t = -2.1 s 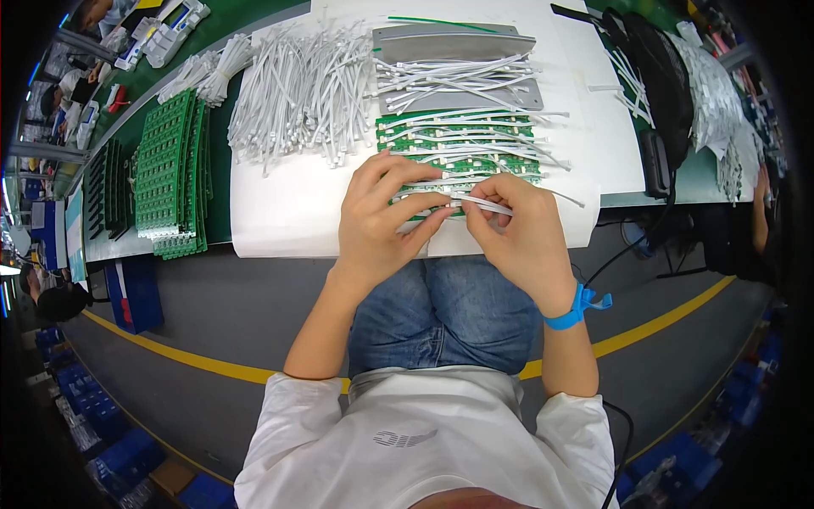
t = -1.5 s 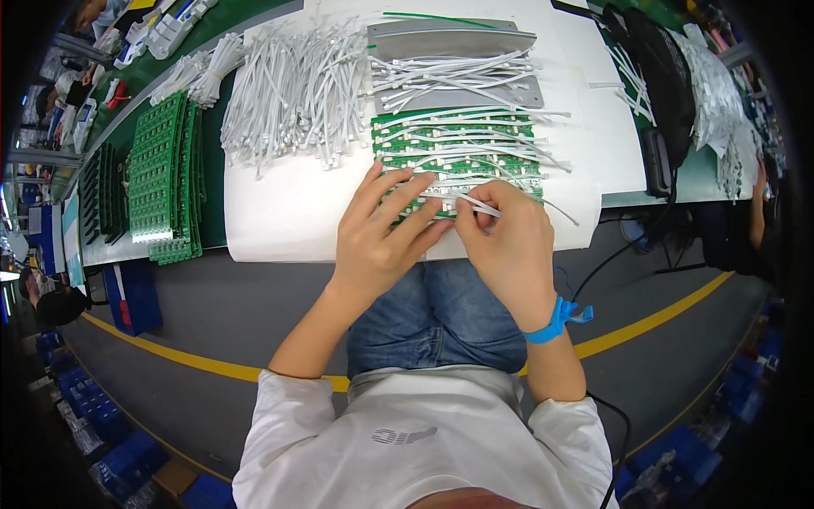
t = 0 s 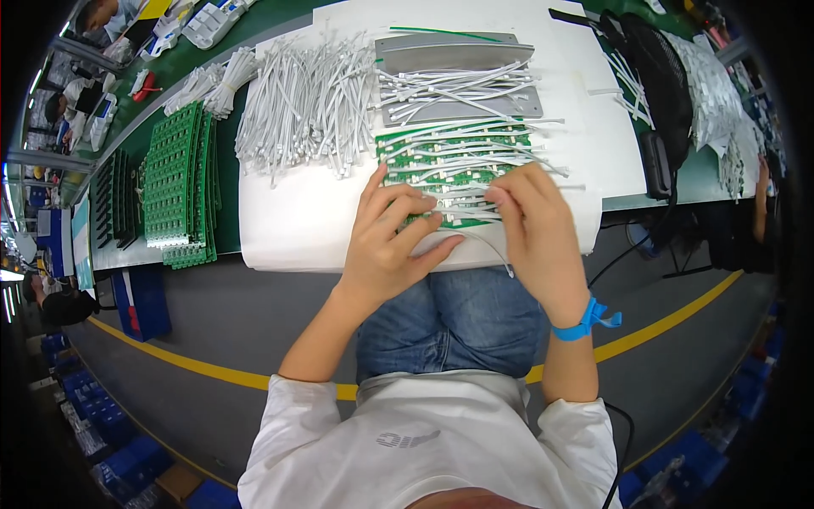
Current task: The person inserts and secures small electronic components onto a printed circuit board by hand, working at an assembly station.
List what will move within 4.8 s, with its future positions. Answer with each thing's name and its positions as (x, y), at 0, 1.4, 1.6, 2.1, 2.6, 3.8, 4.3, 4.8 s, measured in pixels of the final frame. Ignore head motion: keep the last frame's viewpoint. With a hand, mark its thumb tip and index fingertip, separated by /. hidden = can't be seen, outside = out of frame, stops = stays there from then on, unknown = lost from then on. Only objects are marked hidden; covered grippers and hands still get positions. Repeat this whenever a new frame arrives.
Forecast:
white connector wire: (486, 195) (493, 141) (497, 143) (504, 136) (501, 133) (497, 140) hidden hidden
left hand: (452, 239)/(442, 218) (492, 226)/(467, 148) (492, 226)/(472, 147) (489, 224)/(460, 152) (487, 221)/(458, 150) (493, 221)/(459, 150) (486, 226)/(457, 156) (477, 243)/(455, 165)
right hand: (497, 195)/(496, 190) (507, 155)/(497, 145) (497, 153)/(493, 144) (483, 143)/(487, 141) (480, 138)/(486, 135) (485, 142)/(484, 138) (478, 131)/(482, 129) (457, 130)/(461, 128)

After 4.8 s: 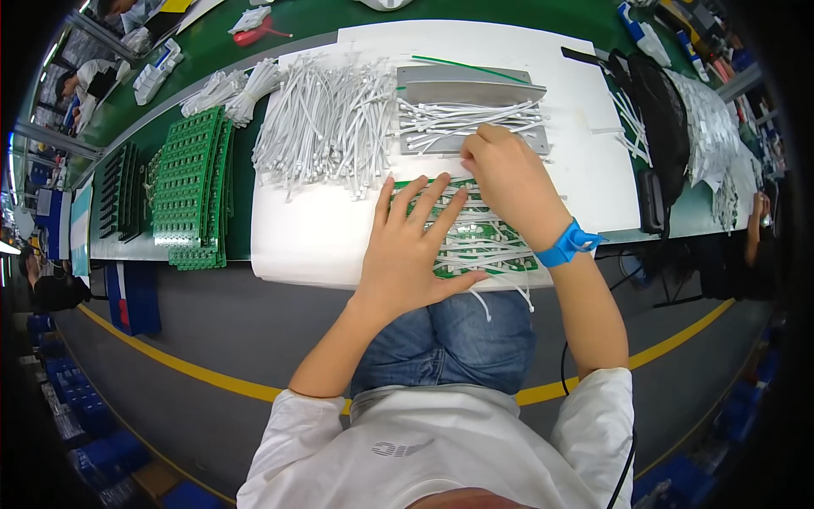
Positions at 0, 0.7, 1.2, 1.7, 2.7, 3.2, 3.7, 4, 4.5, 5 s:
small bunch of white connector wires: (473, 116) (473, 116) (462, 118) (477, 87) (531, 202) (524, 193) (514, 180) (512, 175) (510, 175) (508, 158)
right hand: (466, 161)/(470, 159) (484, 152)/(485, 142) (456, 129)/(460, 113) (486, 98)/(473, 84) (508, 203)/(511, 203) (496, 202)/(499, 201) (490, 188)/(499, 187) (490, 184)/(497, 185) (489, 185)/(494, 189) (498, 172)/(502, 163)

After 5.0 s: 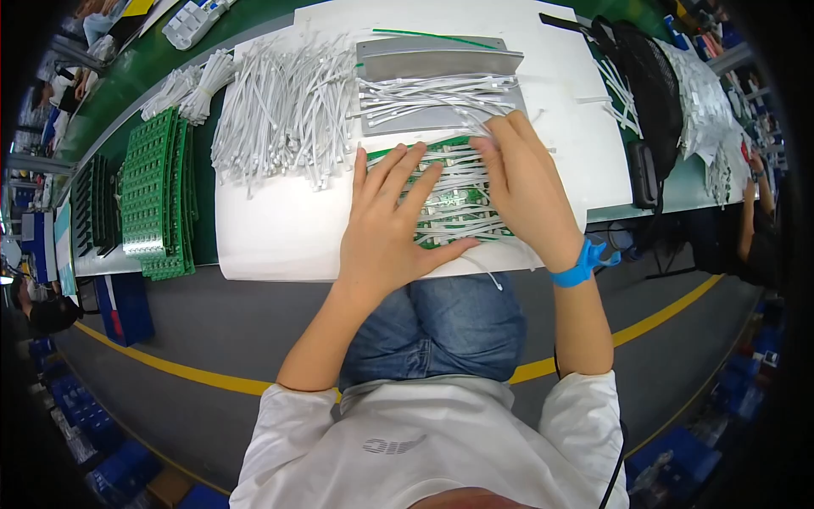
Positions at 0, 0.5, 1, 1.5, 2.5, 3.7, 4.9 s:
small bunch of white connector wires: (487, 132) (522, 166) (500, 157) (485, 188) (508, 163) (492, 166) (485, 159)
left hand: (470, 240)/(444, 175) (467, 241)/(449, 185) (469, 241)/(446, 189) (469, 242)/(446, 190) (456, 220)/(449, 189) (462, 228)/(447, 187) (460, 228)/(451, 186)
right hand: (477, 149)/(482, 138) (501, 168)/(503, 152) (476, 173)/(484, 166) (482, 183)/(473, 174) (481, 183)/(484, 175) (471, 179)/(482, 187) (466, 171)/(479, 175)

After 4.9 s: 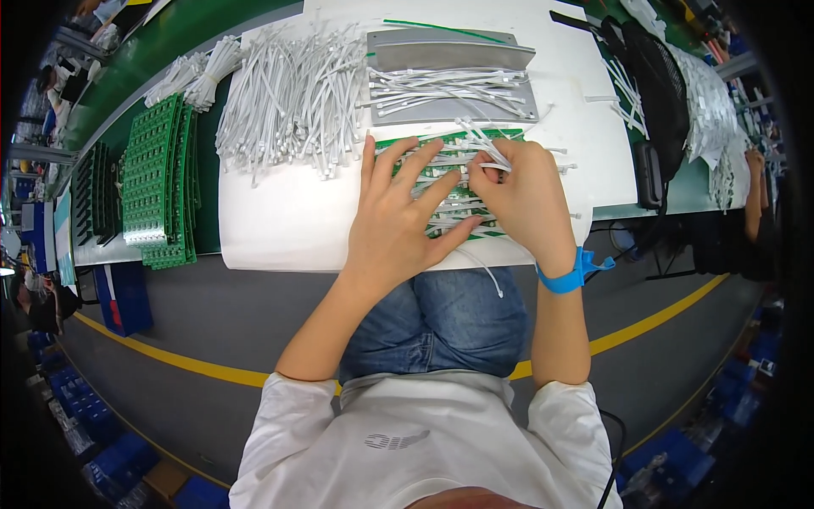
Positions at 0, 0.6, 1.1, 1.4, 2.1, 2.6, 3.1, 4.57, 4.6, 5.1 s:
small bunch of white connector wires: (492, 153) (545, 164) (501, 176) (503, 173) (498, 167) (493, 166) (497, 168) (492, 170) (491, 170) (479, 173)
left hand: (466, 221)/(458, 178) (443, 206)/(454, 188) stops
right hand: (474, 164)/(486, 168) (536, 169)/(536, 163) (489, 192)/(491, 177) (485, 182)/(490, 173) (482, 181)/(491, 189) (479, 180)/(491, 186) (481, 183)/(489, 180) (475, 180)/(489, 194) (475, 180)/(488, 193) (477, 182)/(485, 186)

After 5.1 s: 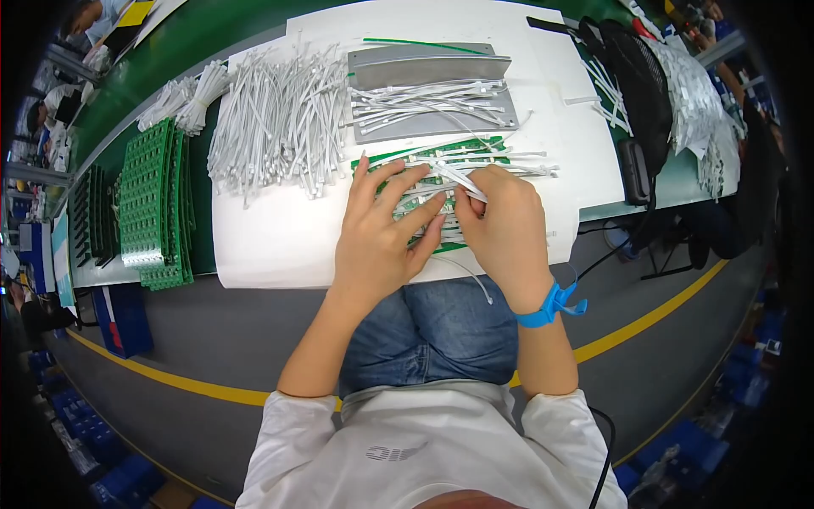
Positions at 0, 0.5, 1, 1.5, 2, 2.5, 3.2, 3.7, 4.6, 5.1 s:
small bunch of white connector wires: (463, 183) (481, 180) (504, 156) (503, 195) (501, 188) (491, 193) (477, 192) (594, 155) (495, 207) (489, 208)
left hand: (431, 220)/(445, 199) (433, 219)/(447, 199) (433, 218)/(445, 198) (455, 248)/(442, 214) (457, 253)/(447, 215) (451, 251)/(446, 219) (451, 249)/(440, 220) (439, 232)/(438, 215) (449, 252)/(445, 226) (449, 251)/(451, 223)
right hand: (461, 193)/(469, 196) (460, 191)/(473, 194) (487, 177)/(497, 174) (485, 201)/(481, 193) (475, 202)/(481, 202) (469, 204)/(479, 212) (460, 203)/(474, 214) (568, 156)/(563, 158) (482, 223)/(486, 205) (468, 216)/(478, 211)

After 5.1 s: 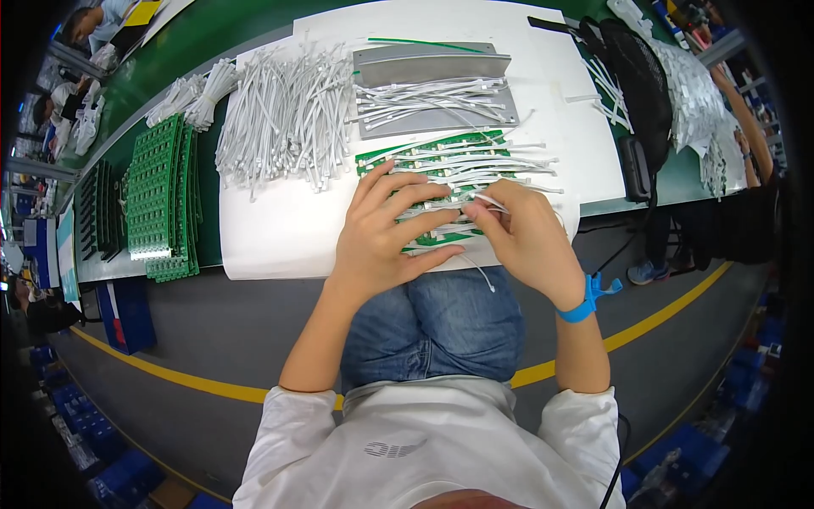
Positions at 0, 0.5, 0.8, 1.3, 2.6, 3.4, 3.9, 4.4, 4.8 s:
small bunch of white connector wires: (490, 202) (489, 202) (497, 193) (503, 198) (497, 191) (499, 196) (528, 233) (491, 221) (490, 225)
left hand: (451, 246)/(452, 217) (448, 237)/(449, 217) (451, 244)/(450, 221) (457, 246)/(448, 220) (453, 243)/(445, 221) (448, 234)/(444, 220) (438, 225)/(443, 217) stops
right hand: (468, 210)/(479, 206) (465, 210)/(471, 207) (473, 209)/(478, 206) (473, 213)/(479, 211) (473, 209)/(479, 212) (477, 202)/(493, 192) (513, 221)/(518, 218) (481, 226)/(487, 218) (472, 230)/(479, 223)

